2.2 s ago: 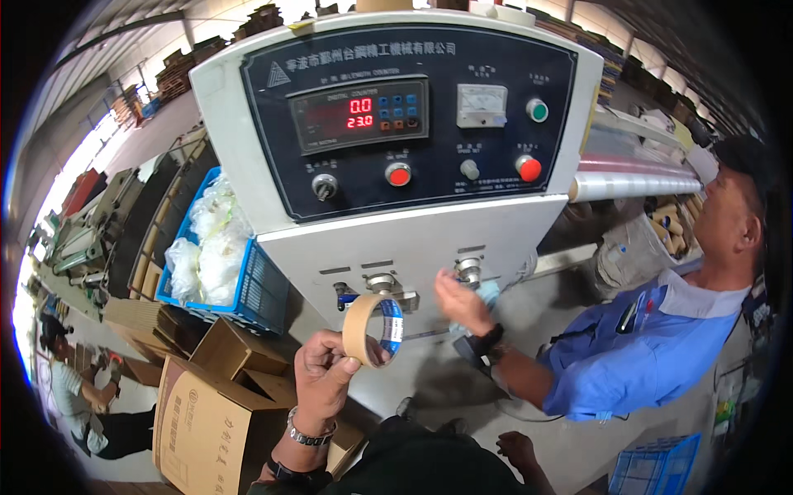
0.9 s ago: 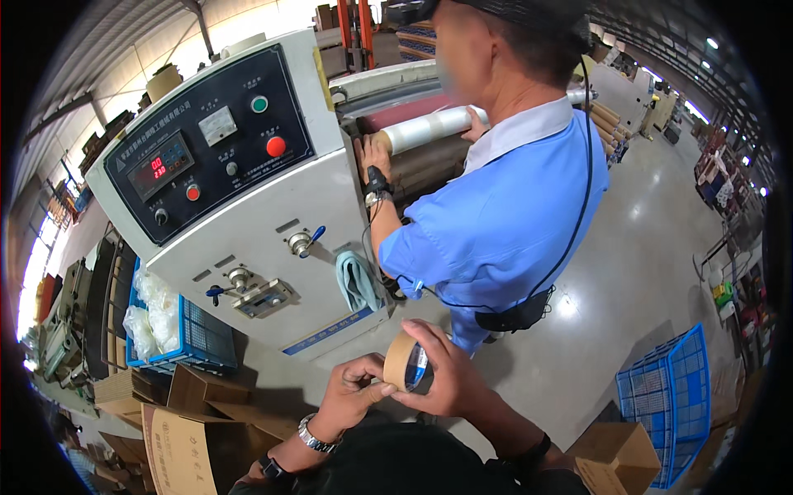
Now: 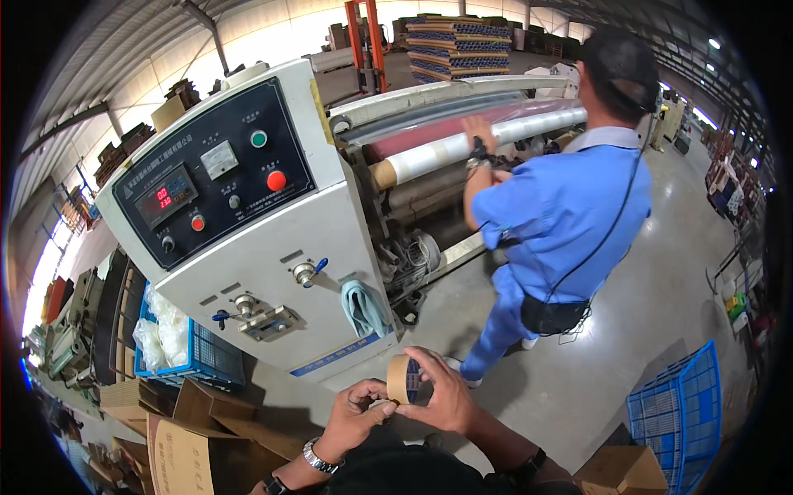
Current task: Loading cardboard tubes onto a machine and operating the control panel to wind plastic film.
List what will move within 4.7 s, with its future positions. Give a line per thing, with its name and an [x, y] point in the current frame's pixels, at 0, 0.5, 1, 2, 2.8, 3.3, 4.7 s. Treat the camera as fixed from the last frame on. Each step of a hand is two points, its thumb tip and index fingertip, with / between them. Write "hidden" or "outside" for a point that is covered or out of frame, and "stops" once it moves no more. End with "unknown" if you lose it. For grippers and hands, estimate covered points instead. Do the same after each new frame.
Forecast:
narrow brown tape roll: [405, 379] [405, 293] [393, 200] [387, 190] [374, 106] [376, 126] [238, 97]
left hand: [393, 405]/[391, 396] [393, 306]/[396, 307] [393, 212]/[395, 212] [391, 198]/[390, 197] [339, 164]/[330, 164] [349, 190]/[337, 196] [199, 185]/[194, 183]
right hand: [399, 407]/[409, 347] [398, 315]/[412, 264] [458, 259]/[457, 232] [473, 240]/[466, 224] [446, 256]/[438, 238] [468, 269]/[458, 256] [429, 314]/[420, 300]

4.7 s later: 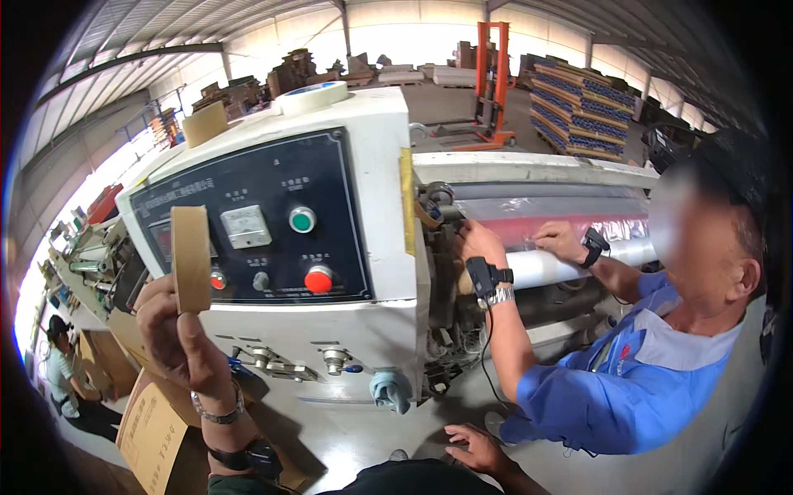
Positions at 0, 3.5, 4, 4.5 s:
narrow brown tape roll: [191, 259] [251, 122] stops
left hand: [184, 311]/[180, 299] [432, 455]/[433, 445] stops

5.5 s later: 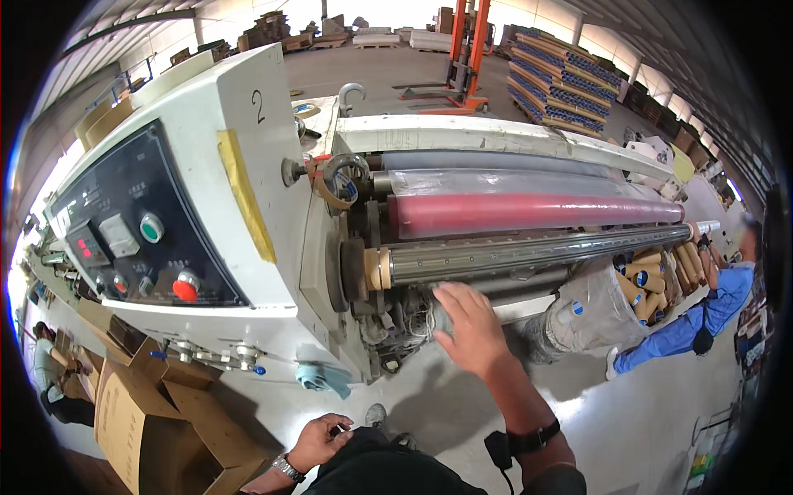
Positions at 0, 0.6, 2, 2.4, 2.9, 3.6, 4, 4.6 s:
long cardboard tube: hidden hidden [684, 246] [684, 246] [684, 246] [681, 231] [697, 241] [703, 245]
left hand: [350, 437]/[349, 427] [372, 399]/[374, 389] [623, 281]/[629, 267] [638, 234]/[638, 221] [627, 221]/[618, 216] [674, 227]/[671, 223] [689, 251]/[687, 244] [707, 270]/[702, 272]
right hand: [438, 333]/[439, 292] [385, 296]/[385, 262] [638, 365]/[643, 350] [669, 358]/[671, 347] [688, 311]/[689, 300] [686, 266]/[687, 252] [717, 293]/[707, 291] [723, 307]/[714, 307]

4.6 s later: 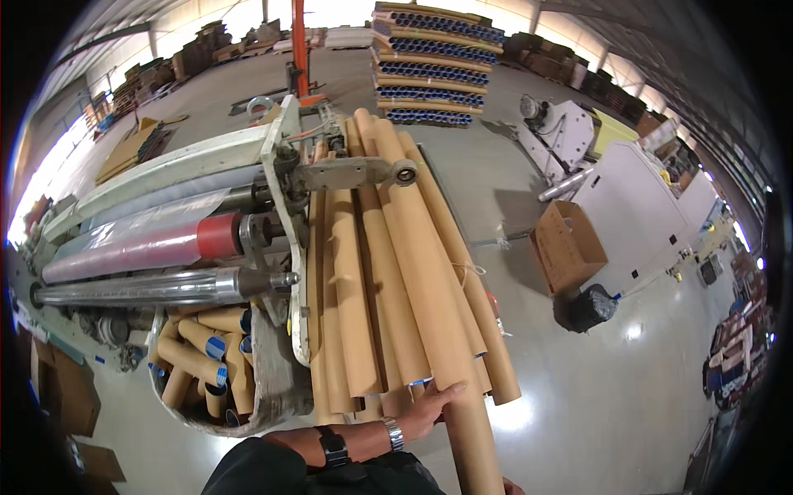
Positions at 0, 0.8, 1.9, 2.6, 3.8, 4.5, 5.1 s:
long cardboard tube: [436, 316] [473, 289] [231, 289] [127, 296] [89, 297] [85, 297] [75, 297]
short cardboard tube: [191, 360] [191, 360] [191, 360] [204, 375] [191, 300] [185, 296] [209, 283]
left hand: [461, 389]/[463, 382] [446, 318]/[461, 265] [219, 346]/[204, 330] [175, 364]/[160, 352] [111, 297]/[104, 280] [117, 304]/[106, 279] [95, 400]/[86, 386]
right hand: outside/[486, 480] [641, 293]/[625, 268] [311, 303]/[303, 294] [213, 394]/[210, 352] [164, 296]/[159, 275] [158, 301]/[153, 279] [96, 308]/[90, 276]

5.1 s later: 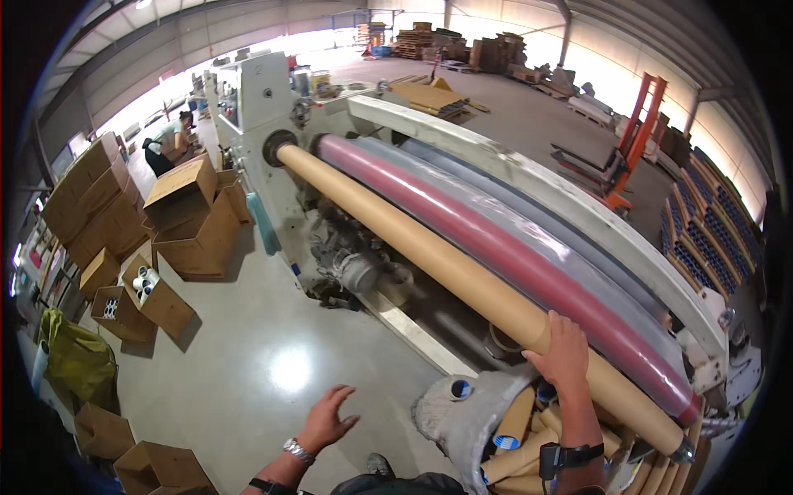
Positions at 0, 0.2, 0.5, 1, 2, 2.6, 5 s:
left hand: [359, 417]/[355, 389] [306, 370]/[295, 346] [279, 291]/[270, 271] [226, 191]/[216, 184] [228, 150]/[224, 145] [226, 154]/[229, 155] unknown
right hand: [528, 353]/[556, 311] [477, 313]/[500, 271] [406, 257]/[426, 224] [377, 184]/[395, 162] [383, 186]/[411, 173] [388, 187]/[416, 176] [348, 188]/[370, 172]

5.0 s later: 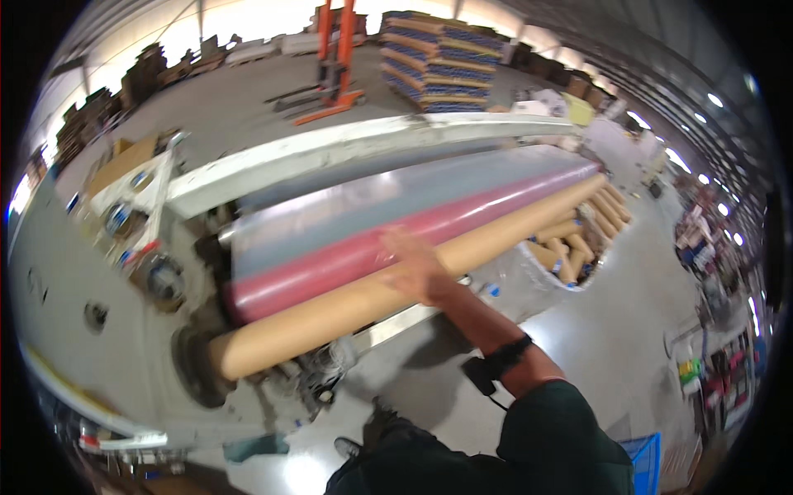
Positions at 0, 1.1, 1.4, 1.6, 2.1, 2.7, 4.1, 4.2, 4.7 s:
long cardboard tube: [396, 287] [396, 287] [381, 287] [379, 289] [366, 299] stops
right hand: [385, 279]/[387, 238] [359, 345]/[348, 296] [282, 363]/[271, 325] [262, 375]/[247, 331] [365, 432]/[351, 411] [395, 402]/[397, 394] [428, 450]/[426, 441] stops

